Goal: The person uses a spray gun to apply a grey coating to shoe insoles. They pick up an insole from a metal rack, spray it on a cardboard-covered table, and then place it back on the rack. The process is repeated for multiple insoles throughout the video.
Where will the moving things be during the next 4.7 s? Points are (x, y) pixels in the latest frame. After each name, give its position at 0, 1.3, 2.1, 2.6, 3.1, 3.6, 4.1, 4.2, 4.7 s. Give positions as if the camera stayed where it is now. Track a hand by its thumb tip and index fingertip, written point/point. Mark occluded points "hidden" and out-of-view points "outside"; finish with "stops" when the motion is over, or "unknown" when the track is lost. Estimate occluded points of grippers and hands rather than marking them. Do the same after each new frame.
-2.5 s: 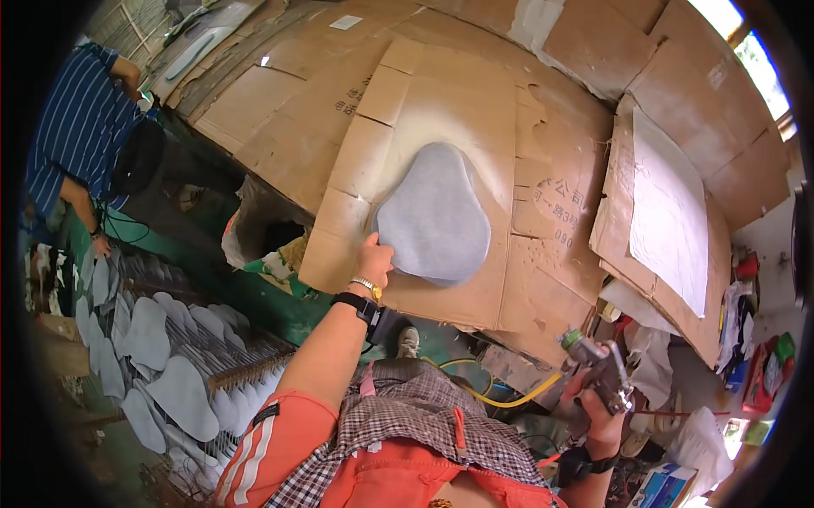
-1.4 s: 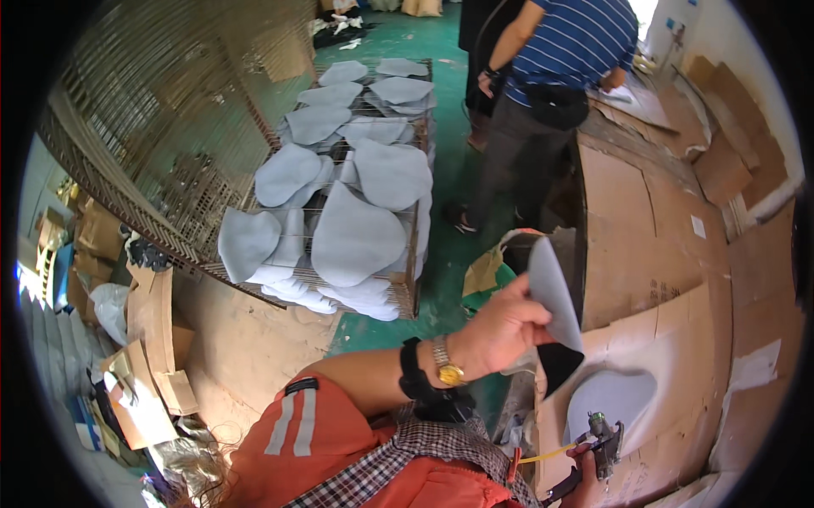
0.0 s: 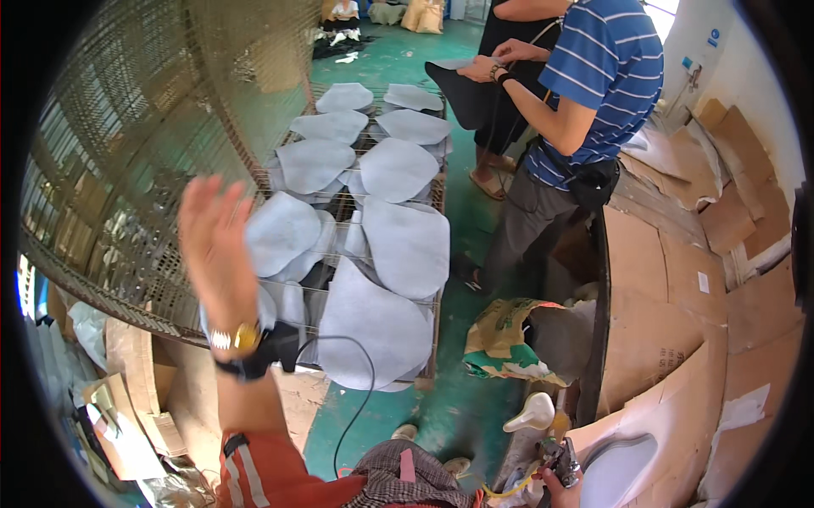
metal spray gun with hoses: (561, 461) outside hidden hidden hidden hidden hidden hidden hidden
hinged wire rack shelf: (210, 165) (409, 257) (433, 293) stops
left hand: (213, 207)/(203, 178) (384, 361)/(380, 352) (564, 402)/(568, 392) (546, 413)/(549, 405) (570, 433)/(572, 428) (577, 450)/(582, 441) (577, 454)/(576, 447) (577, 453)/(578, 447) (601, 460)/(601, 459)
right hand: (548, 470)/(554, 455) outside unknown

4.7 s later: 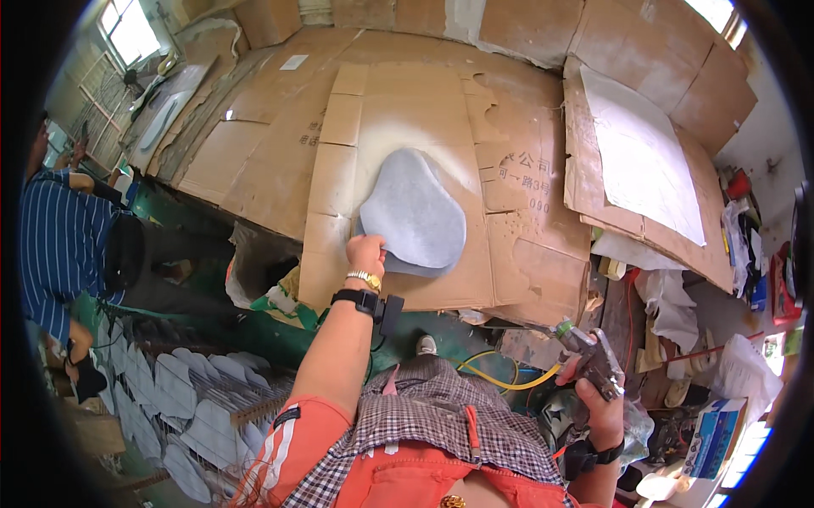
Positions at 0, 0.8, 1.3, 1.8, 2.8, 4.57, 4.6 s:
metal spray gun with hoses: (595, 357) (443, 291) (473, 263) (594, 369) (557, 413) (395, 361) (366, 364)
grey pear-shaped fabric pad: (413, 213) (424, 201) (370, 106) (208, 257) (212, 277) (156, 389) (156, 408)
left hand: (380, 239)/(378, 239) (402, 214)/(401, 210) (288, 95)/(296, 83) (151, 237)/(157, 231) (158, 265)/(161, 260) (133, 408)/(125, 403) (132, 430)/(125, 427)
right hand: (581, 381)/(586, 336) (436, 313)/(434, 275) (462, 282)/(463, 256) (576, 394)/(592, 346) (531, 444)/(552, 387) (440, 362)/(437, 322) (421, 365)/(413, 330)

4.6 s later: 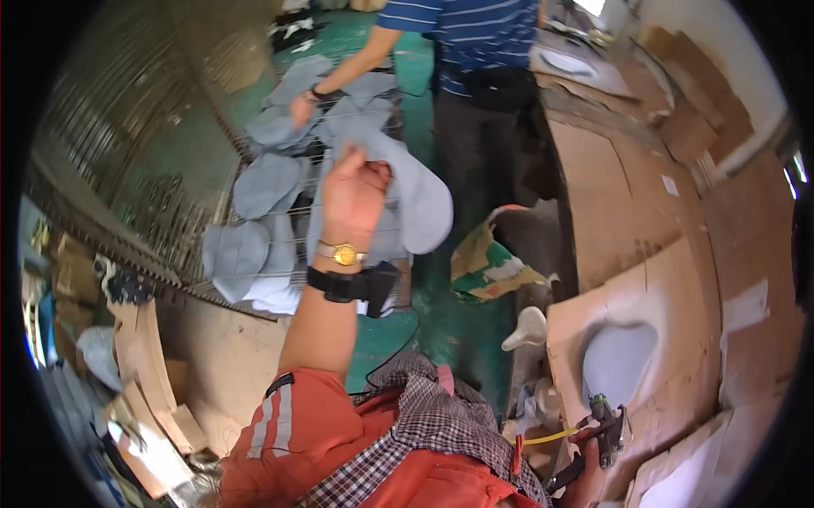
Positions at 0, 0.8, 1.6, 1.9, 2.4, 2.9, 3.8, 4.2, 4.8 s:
metal spray gun with hoses: (607, 428) (603, 464) outside (587, 502) (607, 399) (581, 368) (613, 385) stops
grey pear-shaped fabric pad: (407, 187) (235, 247) stops
grey pear-shaped fabric pad: (618, 362) (618, 362) (620, 365) (651, 366) (632, 315) (515, 234) (343, 182) (350, 192) (356, 131)
grey pear-shaped fabric pad: hidden hidden hidden hidden hidden hidden (387, 186) (408, 217) (500, 301)
left hand: (359, 149)/(356, 137) (374, 225)/(369, 214) (584, 345)/(589, 340) (654, 338)/(658, 333) (623, 278)/(629, 263) (478, 195)/(483, 183) (294, 164)/(290, 160) (283, 153)/(279, 148) (285, 83)/(274, 77)
right hand: (579, 448)/(591, 429) (590, 469)/(596, 458) outside (584, 500)/(593, 494) (599, 404)/(597, 400) (585, 361)/(575, 365) (580, 307)/(610, 289) (421, 221)/(422, 199) (526, 289)/(523, 276)

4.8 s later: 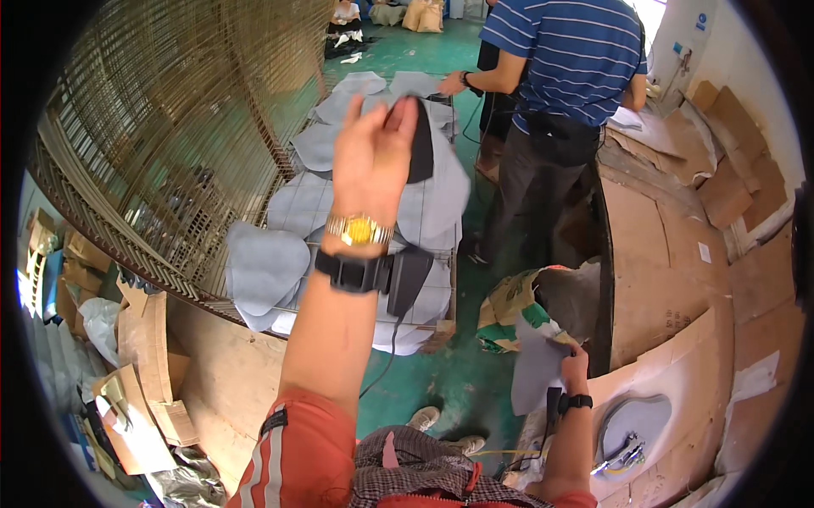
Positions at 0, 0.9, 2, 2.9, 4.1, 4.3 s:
metal spray gun with hoses: (623, 453) (623, 453) (620, 506) hidden (628, 500) (628, 500)
grey pear-shaped fabric pad: (430, 171) (439, 212) stops
grey pear-shaped fabric pad: (538, 366) (557, 419) (602, 474) (646, 422) (693, 454) (622, 458)
left hand: (383, 106)/(360, 93) (547, 399)/(552, 401) (618, 481)/(630, 464) (587, 458)/(604, 449) (579, 466)/(601, 452) (577, 467)/(601, 452)
right hand: (565, 358)/(564, 344) (607, 427)/(616, 405) outside/(628, 504) (657, 449)/(661, 438) (694, 456)/(707, 440) (632, 475)/(635, 467)

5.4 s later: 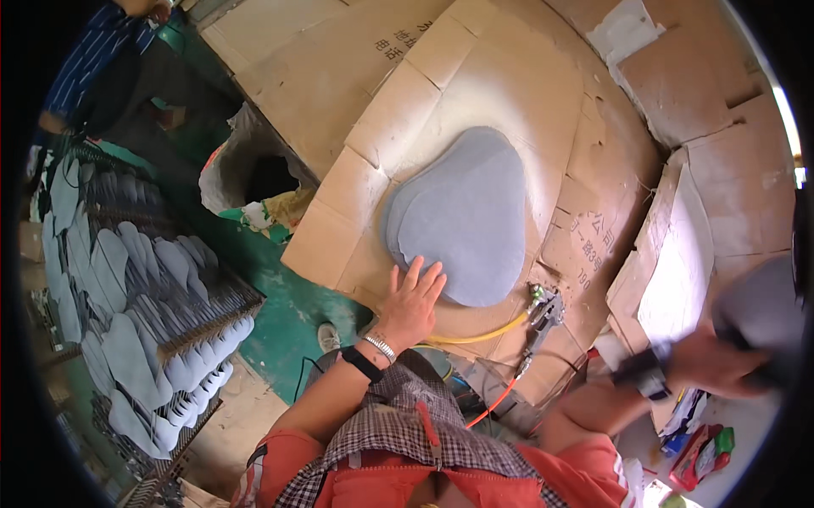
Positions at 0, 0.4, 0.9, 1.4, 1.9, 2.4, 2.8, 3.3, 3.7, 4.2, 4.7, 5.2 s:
metal spray gun with hoses: (544, 312) (544, 312) (550, 310) (555, 308) (560, 306) (538, 306) (578, 501) outside outside outside outside outside
grey pear-shaped fabric pad: (763, 317) (562, 260) (489, 198) (462, 216) stops
left hand: (428, 309)/(441, 277) (454, 299)/(451, 263) (401, 214)/(385, 192) (439, 240)/(438, 204) (409, 237)/(403, 211) (298, 275)/(297, 267) (263, 304)/(263, 295) (346, 336)/(352, 317) (299, 308)/(299, 298) (282, 315)/(284, 307) (295, 307)/(296, 298) (378, 235)/(381, 229)
right hand: (707, 281)/(721, 256) (607, 235)/(604, 223) (538, 197)/(523, 204) (538, 222)/(559, 205) (525, 317)/(559, 309) (507, 298)/(519, 290) (541, 468)/(568, 427) outside/(512, 500) outside/(552, 492) outside/(549, 495) (542, 505)/(576, 466) outside/(578, 470)

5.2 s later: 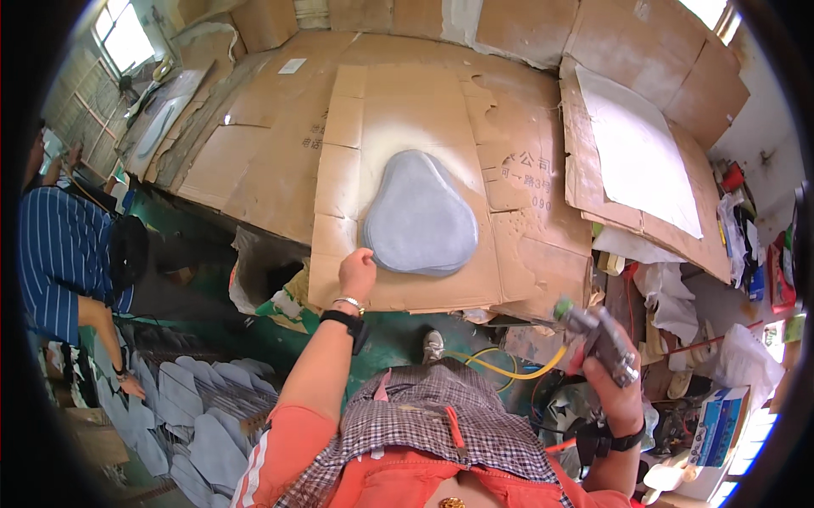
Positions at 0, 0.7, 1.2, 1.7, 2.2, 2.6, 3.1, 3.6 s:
metal spray gun with hoses: (602, 340) (611, 339) (605, 338) (553, 288) (429, 299) (424, 317) (506, 329) (593, 379)
grey pear-shaped fabric pad: (420, 217) (420, 217) (426, 214) (404, 162) (169, 330) (164, 406) (174, 395) (174, 395)
left hand: (369, 260)/(369, 255) (380, 252)/(377, 248) (390, 246)/(384, 235) (377, 160)/(363, 124) (150, 333)/(132, 323) (173, 395)/(180, 392) (222, 354)/(224, 345) (259, 293)/(265, 292)
right hand: (587, 363)/(592, 314) (597, 360)/(600, 320) (596, 359)/(596, 319) (546, 309)/(542, 276) (435, 325)/(418, 305) (430, 342)/(421, 324) (499, 356)/(498, 312) (572, 400)/(587, 358)

